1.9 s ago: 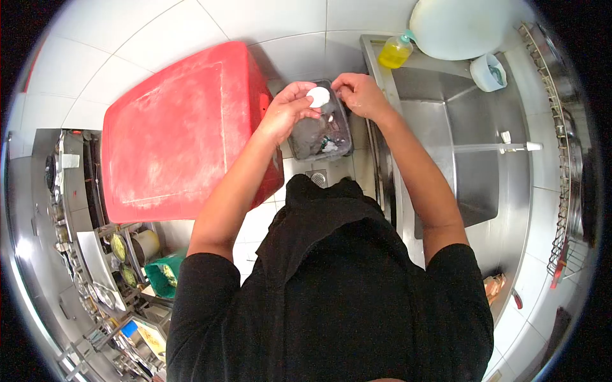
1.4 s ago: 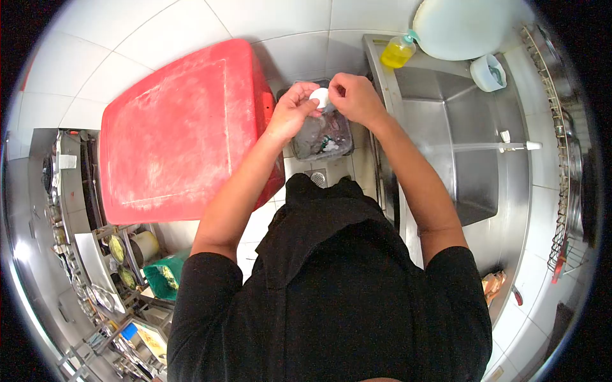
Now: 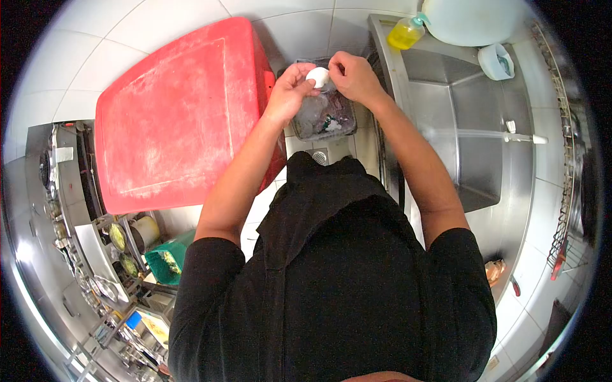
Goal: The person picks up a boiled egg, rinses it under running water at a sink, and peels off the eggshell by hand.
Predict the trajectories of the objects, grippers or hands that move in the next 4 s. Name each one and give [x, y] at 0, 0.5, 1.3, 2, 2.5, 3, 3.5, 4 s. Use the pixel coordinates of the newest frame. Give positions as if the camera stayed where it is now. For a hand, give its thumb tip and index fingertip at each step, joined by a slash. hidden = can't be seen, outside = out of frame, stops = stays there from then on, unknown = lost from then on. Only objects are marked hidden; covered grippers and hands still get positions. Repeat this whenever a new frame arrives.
boiled egg: [318, 77] [316, 76] [321, 78] [326, 86] [322, 84] [309, 71] [302, 61] [302, 58]
large eggshell piece with egg white: hidden hidden hidden hidden [340, 78] [357, 76] hidden hidden
left hand: [314, 79]/[316, 69] [313, 80]/[314, 68] [317, 80]/[320, 71] [316, 82]/[327, 77] [311, 79]/[323, 75] [298, 69]/[309, 62] [291, 59]/[302, 51] [291, 57]/[303, 50]
right hand: [332, 66]/[334, 65] [329, 69]/[331, 68] [335, 72]/[337, 72] [336, 75]/[337, 82] [346, 75]/[341, 80] [365, 76]/[358, 74] [515, 278]/[486, 286] [496, 206]/[476, 209]

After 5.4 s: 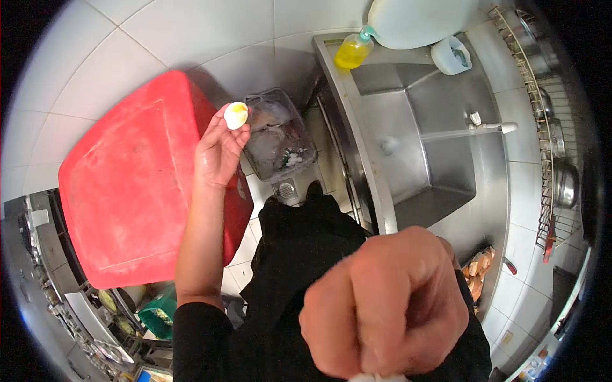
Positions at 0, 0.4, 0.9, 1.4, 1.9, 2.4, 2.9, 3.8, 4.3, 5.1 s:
boiled egg: [236, 115] [235, 115] [235, 115] [236, 115] [234, 116] [253, 115] [317, 105] [327, 98] [299, 116] [289, 134]
large eggshell piece with egg white: [377, 378] [319, 240] hidden hidden hidden hidden hidden hidden hidden hidden
left hand: [223, 117]/[233, 105] [221, 118]/[233, 106] [223, 118]/[234, 104] [222, 120]/[233, 105] [221, 125]/[230, 106] [244, 120]/[249, 104] [311, 107]/[309, 95] [325, 104]/[319, 88] [297, 126]/[289, 107] [286, 143]/[280, 126]
right hand: [392, 376]/[378, 367] [324, 223]/[333, 225] outside [304, 142]/[305, 136] [353, 125]/[357, 114] [473, 130]/[471, 126] [472, 118]/[474, 110] [408, 118]/[408, 106] [308, 124]/[304, 120] [299, 142]/[301, 140]

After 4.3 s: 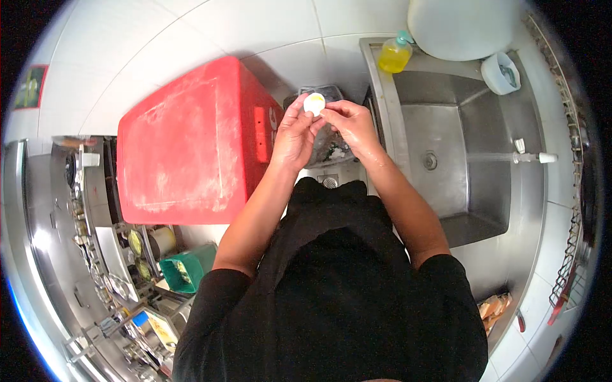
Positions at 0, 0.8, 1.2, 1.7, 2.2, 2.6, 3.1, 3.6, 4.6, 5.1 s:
boiled egg: [315, 104] [307, 119] [308, 118] [306, 118] [307, 117] [303, 118] [304, 122] [304, 121] [307, 124] [288, 111]
small eggshell piece with egg white: hidden hidden hidden hidden hidden [317, 117] [320, 122] [319, 124] [330, 125] [329, 135]
left hand: [310, 111]/[308, 96] [302, 125]/[301, 112] [302, 124]/[303, 111] [302, 124]/[303, 111] [305, 125]/[302, 111] [296, 124]/[299, 111] [297, 128]/[300, 114] [298, 128]/[299, 114] [300, 131]/[302, 115] [281, 116]/[284, 102]
right hand: [323, 112]/[323, 109] [314, 127]/[317, 125] [328, 120]/[327, 120] [320, 121]/[318, 116] [317, 119]/[315, 114] [321, 118]/[317, 113] [327, 122]/[321, 116] [325, 124]/[319, 119] [332, 126]/[323, 119] [330, 136]/[319, 123]

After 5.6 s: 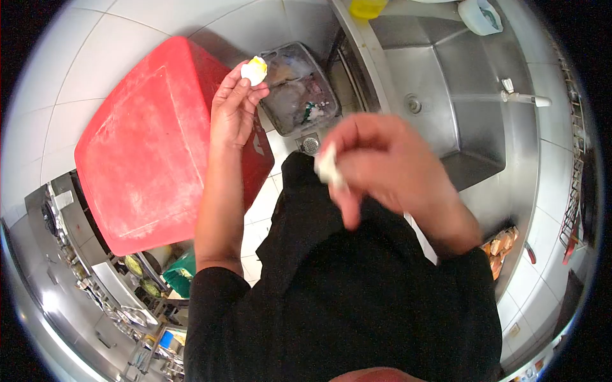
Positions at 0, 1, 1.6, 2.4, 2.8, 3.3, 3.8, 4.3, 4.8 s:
boiled egg: [253, 71] [241, 68] [237, 66] [246, 70] [246, 72] [250, 73] [257, 77] [245, 82] [284, 241]
small eggshell piece with egg white: [329, 167] hidden [328, 298] hidden hidden hidden hidden hidden hidden
thin eggshell piece: hidden hidden hidden hidden hidden [266, 61] [283, 62] hidden hidden
left hand: [245, 80]/[249, 64] [233, 77]/[237, 61] [226, 74]/[235, 57] [232, 81]/[244, 60] [235, 81]/[246, 60] [236, 80]/[248, 61] [239, 82]/[256, 65] [225, 93]/[243, 67] [233, 243]/[295, 174]
right hand: [337, 170]/[321, 164] [306, 99]/[306, 82] [290, 237]/[234, 266] [266, 64]/[258, 50] [256, 67]/[252, 60] [272, 60]/[264, 55] [295, 62]/[287, 54] [323, 89]/[323, 70] [350, 137]/[349, 120]

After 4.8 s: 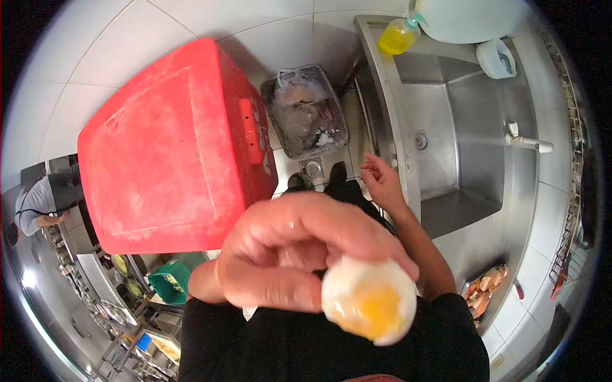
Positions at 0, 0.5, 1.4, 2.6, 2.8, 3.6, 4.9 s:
boiled egg: [369, 299] [453, 277] [517, 246] [454, 148] [438, 130] [429, 111] [332, 113]
white tap handle: [514, 129] [514, 129] [514, 129] [514, 129] [514, 129] [511, 127] [523, 140]
left hand: [312, 297]/[382, 240] outside/[463, 367] [507, 257]/[521, 241] [449, 141]/[449, 121] [434, 126]/[434, 107] [424, 110]/[421, 94] [325, 128]/[318, 102]
right hand: [365, 172]/[366, 155] [373, 182]/[374, 161] [399, 175]/[399, 155] [493, 145]/[491, 141] [506, 135]/[504, 133] [513, 127]/[517, 124] [351, 117]/[348, 111]

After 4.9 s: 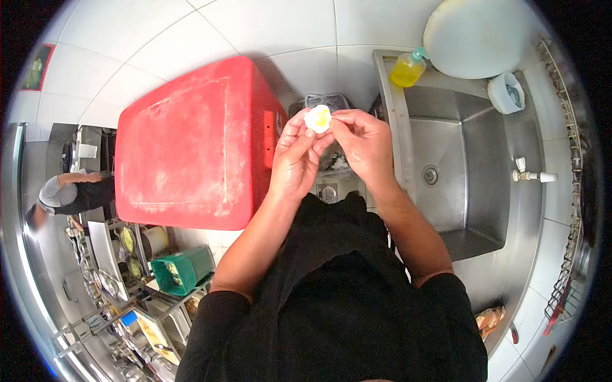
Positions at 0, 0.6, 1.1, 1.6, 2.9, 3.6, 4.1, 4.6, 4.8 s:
boiled egg: [318, 118] [315, 126] [305, 123] [300, 121] [316, 132] [322, 128] [343, 165] hidden hidden
left hand: [311, 129]/[310, 111] [305, 133]/[308, 119] [296, 129]/[301, 116] [290, 127]/[295, 114] [301, 134]/[312, 121] [307, 133]/[319, 119] [311, 155]/[340, 136] [295, 248]/[337, 255] [314, 235]/[344, 255]
right hand: [332, 123]/[331, 118] [333, 127]/[333, 124] [320, 128]/[319, 123] [315, 125]/[312, 120] [344, 125]/[339, 119] [340, 125]/[337, 125] [345, 126]/[347, 116] [351, 165]/[352, 162] [352, 170]/[353, 167]

